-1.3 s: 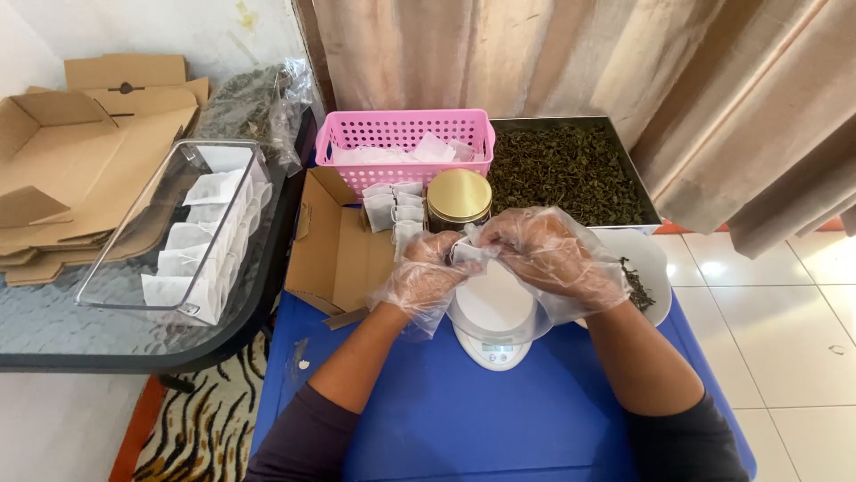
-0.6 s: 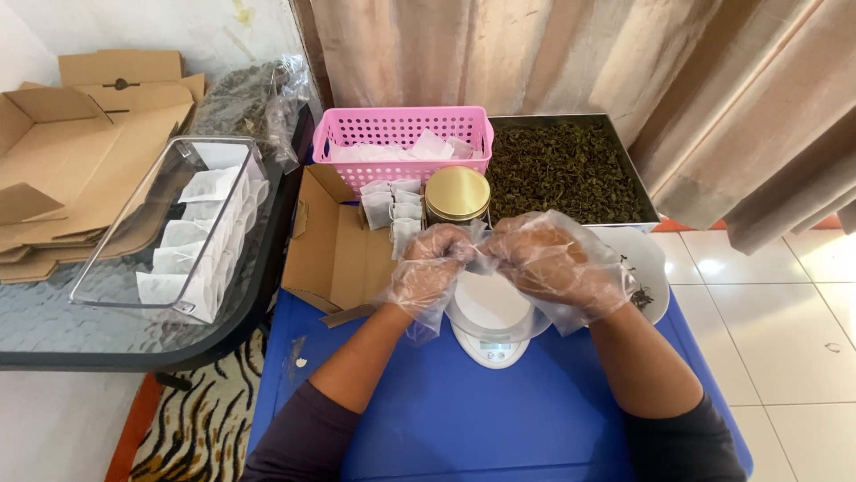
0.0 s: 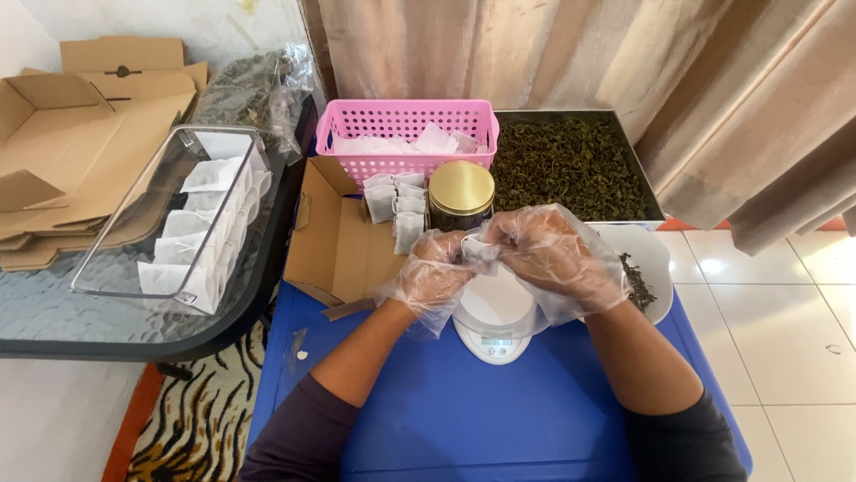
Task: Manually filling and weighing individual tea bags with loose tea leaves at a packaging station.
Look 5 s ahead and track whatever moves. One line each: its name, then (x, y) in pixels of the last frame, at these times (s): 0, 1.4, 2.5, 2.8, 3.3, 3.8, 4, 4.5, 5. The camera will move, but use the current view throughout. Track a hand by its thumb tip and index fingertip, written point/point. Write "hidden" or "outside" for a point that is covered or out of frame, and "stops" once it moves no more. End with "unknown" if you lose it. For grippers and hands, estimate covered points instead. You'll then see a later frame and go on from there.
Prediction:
filled white tea bag: (477, 250) (499, 290) (499, 290) (499, 290) (497, 282) (496, 283) (496, 284) (483, 250) (367, 203)
left hand: (490, 264)/(485, 247) (400, 209)/(399, 218) (400, 208)/(399, 221) (399, 209)/(399, 223) (399, 210)/(398, 224) (402, 210)/(399, 223) (402, 209)/(399, 222) (360, 194)/(363, 201) (323, 186)/(330, 180)
right hand: (493, 246)/(494, 254) (538, 245)/(539, 241) (530, 249)/(532, 238) (515, 250)/(517, 238) (501, 259)/(504, 244) (520, 261)/(510, 249) (508, 260)/(503, 256) (488, 237)/(493, 237) (383, 174)/(378, 182)

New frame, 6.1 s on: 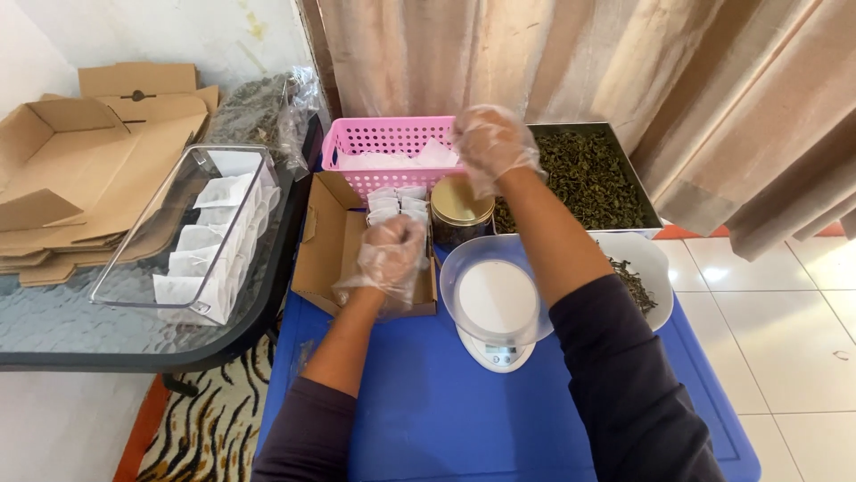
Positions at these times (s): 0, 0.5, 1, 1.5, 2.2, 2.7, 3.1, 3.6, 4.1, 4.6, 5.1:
white tea bag pouch: hidden hidden hidden (455, 145) (487, 168) (506, 210) (471, 232) (460, 222) (472, 246) stops
flat empty white tea bag: hidden hidden hidden (449, 149) (459, 196) stops
left hand: (416, 206)/(416, 211) (412, 220)/(411, 233) (410, 219)/(410, 229) (408, 220)/(410, 232) (414, 223)/(412, 230) (448, 223)/(444, 203) (459, 222)/(464, 224) (441, 220)/(439, 209) (462, 234)/(462, 233) (464, 229)/(463, 231) (474, 235)/(475, 233)
right hand: (478, 125)/(496, 128) (454, 157)/(464, 146) (452, 173)/(453, 161) (469, 151)/(450, 137) (491, 183)/(472, 167) (503, 224)/(486, 170) (493, 254)/(474, 205) (483, 238)/(485, 221) (495, 248)/(488, 237) (483, 233)/(481, 225) (483, 248)/(483, 255)

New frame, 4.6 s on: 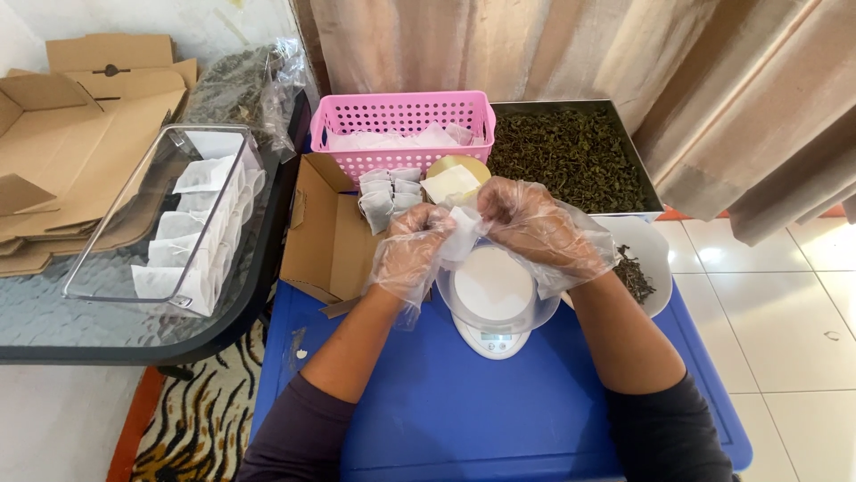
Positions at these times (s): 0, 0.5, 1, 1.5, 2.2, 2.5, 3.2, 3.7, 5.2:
left hand: (453, 218)/(452, 219) (464, 224)/(465, 222) (460, 237)/(452, 226) (454, 240)/(448, 243) (449, 236)/(442, 237) (451, 235)/(445, 237) (452, 239)/(447, 240) (453, 242)/(448, 241) (457, 240)/(463, 240)
right hand: (472, 223)/(469, 214) (471, 238)/(472, 246) (480, 240)/(473, 249) (474, 243)/(457, 237) (496, 239)/(490, 246) (594, 167)/(594, 166) (568, 172)/(574, 158) (563, 157)/(561, 148) (480, 229)/(474, 223)

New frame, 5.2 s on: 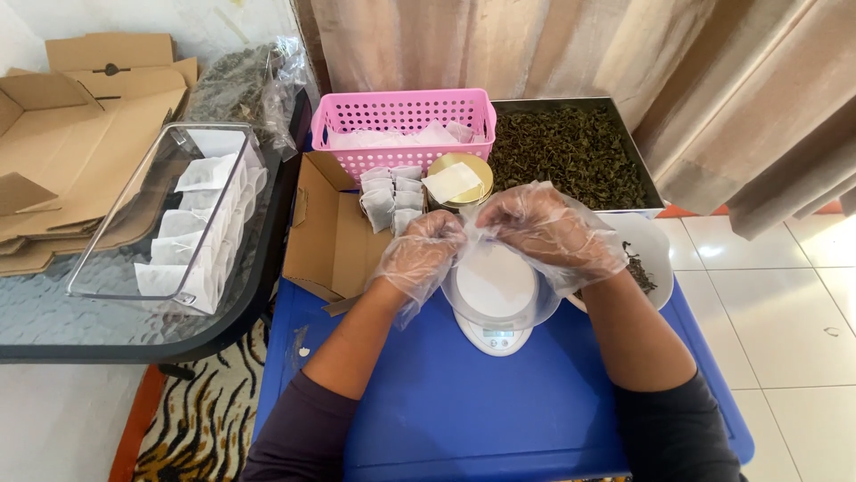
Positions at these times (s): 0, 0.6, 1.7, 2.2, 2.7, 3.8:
left hand: (459, 238)/(464, 238) (474, 247)/(472, 236) (454, 227)/(455, 226) (450, 223)/(453, 223) (448, 225)/(451, 227) (452, 236)/(451, 236)
right hand: (482, 227)/(476, 221) (475, 227)/(481, 226) (490, 236)/(484, 221) (482, 236)/(484, 231) (481, 231)/(472, 229) (502, 227)/(490, 223)

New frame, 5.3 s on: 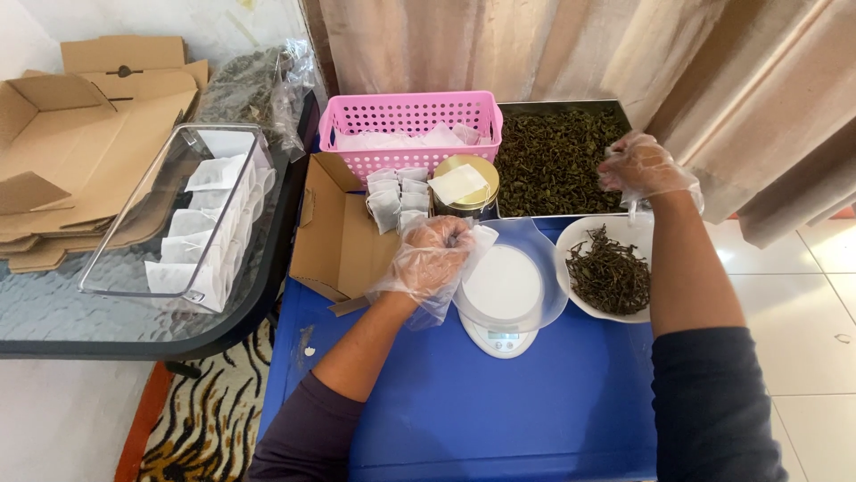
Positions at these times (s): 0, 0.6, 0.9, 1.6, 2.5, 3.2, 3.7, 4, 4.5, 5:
right hand: (595, 167)/(598, 164) (509, 222)/(500, 220) (500, 226)/(491, 224) (501, 233)/(490, 214) (496, 234)/(485, 233) (488, 241)/(486, 237) (492, 242)/(486, 240) (489, 243)/(480, 240) (515, 233)/(500, 231) (581, 155)/(585, 155)

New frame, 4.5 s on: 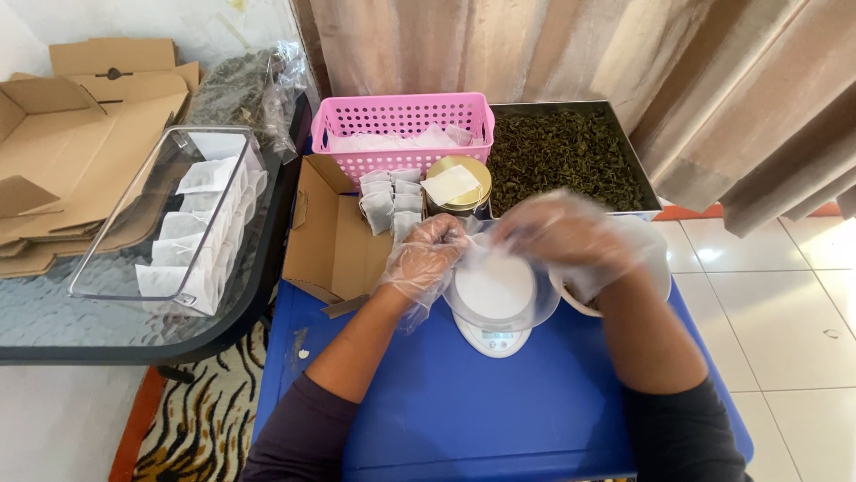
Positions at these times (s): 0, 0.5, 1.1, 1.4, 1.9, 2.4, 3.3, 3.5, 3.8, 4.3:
right hand: (508, 233)/(494, 230) (572, 155)/(576, 155) (592, 151)/(598, 145) (564, 155)/(568, 152) (560, 165)/(557, 158) (562, 159)/(565, 158) (545, 172)/(550, 177) (536, 177)/(539, 180) (548, 166)/(546, 169) (514, 222)/(508, 223)

